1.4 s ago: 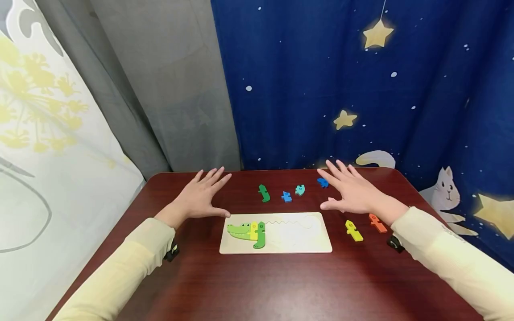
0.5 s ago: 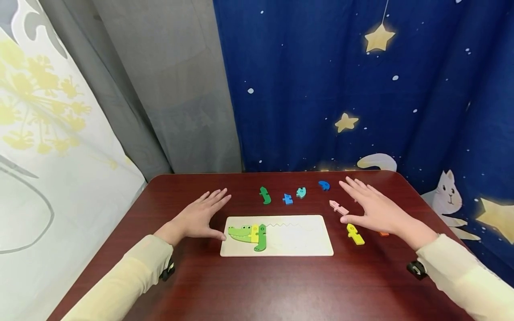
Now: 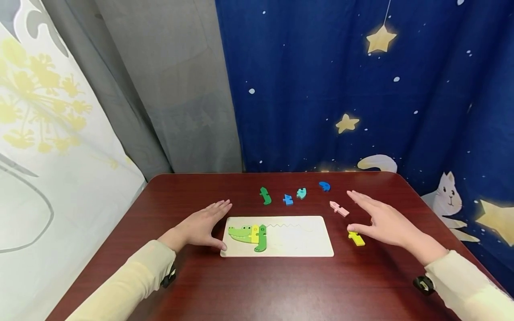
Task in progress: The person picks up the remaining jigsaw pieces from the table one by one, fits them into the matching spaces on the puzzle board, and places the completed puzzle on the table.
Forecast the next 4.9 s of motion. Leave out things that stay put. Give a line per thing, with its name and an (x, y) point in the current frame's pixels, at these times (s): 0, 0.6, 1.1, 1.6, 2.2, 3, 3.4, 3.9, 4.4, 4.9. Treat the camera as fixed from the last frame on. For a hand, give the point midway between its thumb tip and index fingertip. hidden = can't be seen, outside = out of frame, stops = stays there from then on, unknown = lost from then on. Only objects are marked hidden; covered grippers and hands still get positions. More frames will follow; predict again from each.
right hand: (344, 210) (351, 220) (355, 227) (355, 232) (354, 239) stops

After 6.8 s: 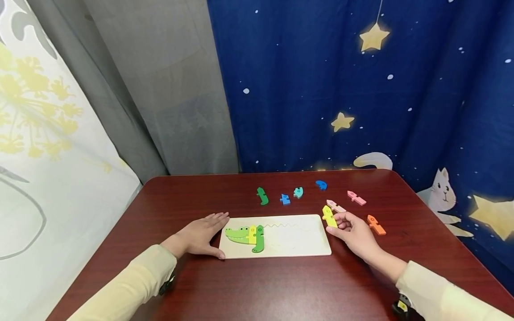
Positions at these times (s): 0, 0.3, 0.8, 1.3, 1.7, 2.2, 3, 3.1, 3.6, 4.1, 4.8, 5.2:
yellow jigsaw piece: (329, 217) (319, 217) (299, 215) (287, 221) (278, 222) (272, 226) (268, 231) stops
right hand: (326, 225) (315, 225) (296, 225) (283, 229) (274, 232) (267, 235) (262, 240) stops

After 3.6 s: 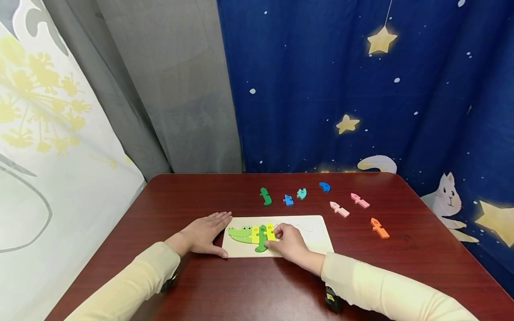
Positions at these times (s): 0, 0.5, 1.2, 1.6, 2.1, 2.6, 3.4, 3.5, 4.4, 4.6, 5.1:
right hand: (265, 242) (266, 242) (267, 243) (267, 243) (267, 238) (272, 231) (298, 217) (303, 215) (347, 200) (357, 198) (372, 203)

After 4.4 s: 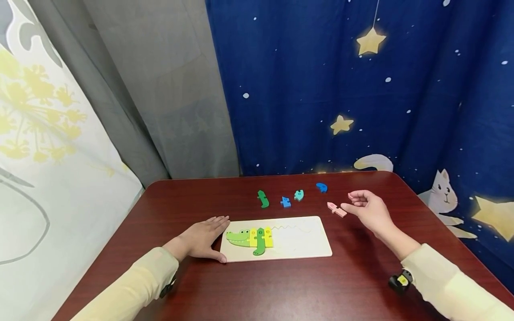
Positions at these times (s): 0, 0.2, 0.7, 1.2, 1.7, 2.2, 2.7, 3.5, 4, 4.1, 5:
right hand: (342, 200) (352, 198) (368, 202) (376, 215) (377, 223) (377, 229) stops

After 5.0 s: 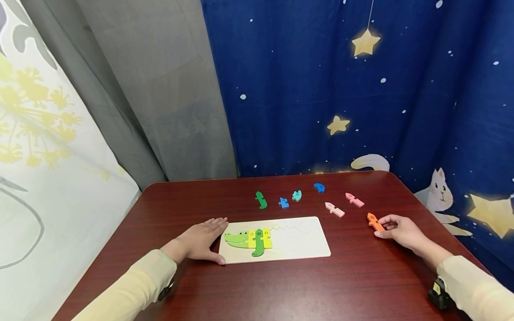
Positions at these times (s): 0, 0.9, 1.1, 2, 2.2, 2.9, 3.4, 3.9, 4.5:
orange jigsaw piece: (376, 223) (368, 211) (366, 211) (352, 208) (349, 208) (336, 210) (325, 214) (311, 217) (297, 220)
right hand: (373, 230) (365, 218) (363, 216) (349, 215) (346, 215) (332, 218) (321, 221) (307, 225) (294, 228)

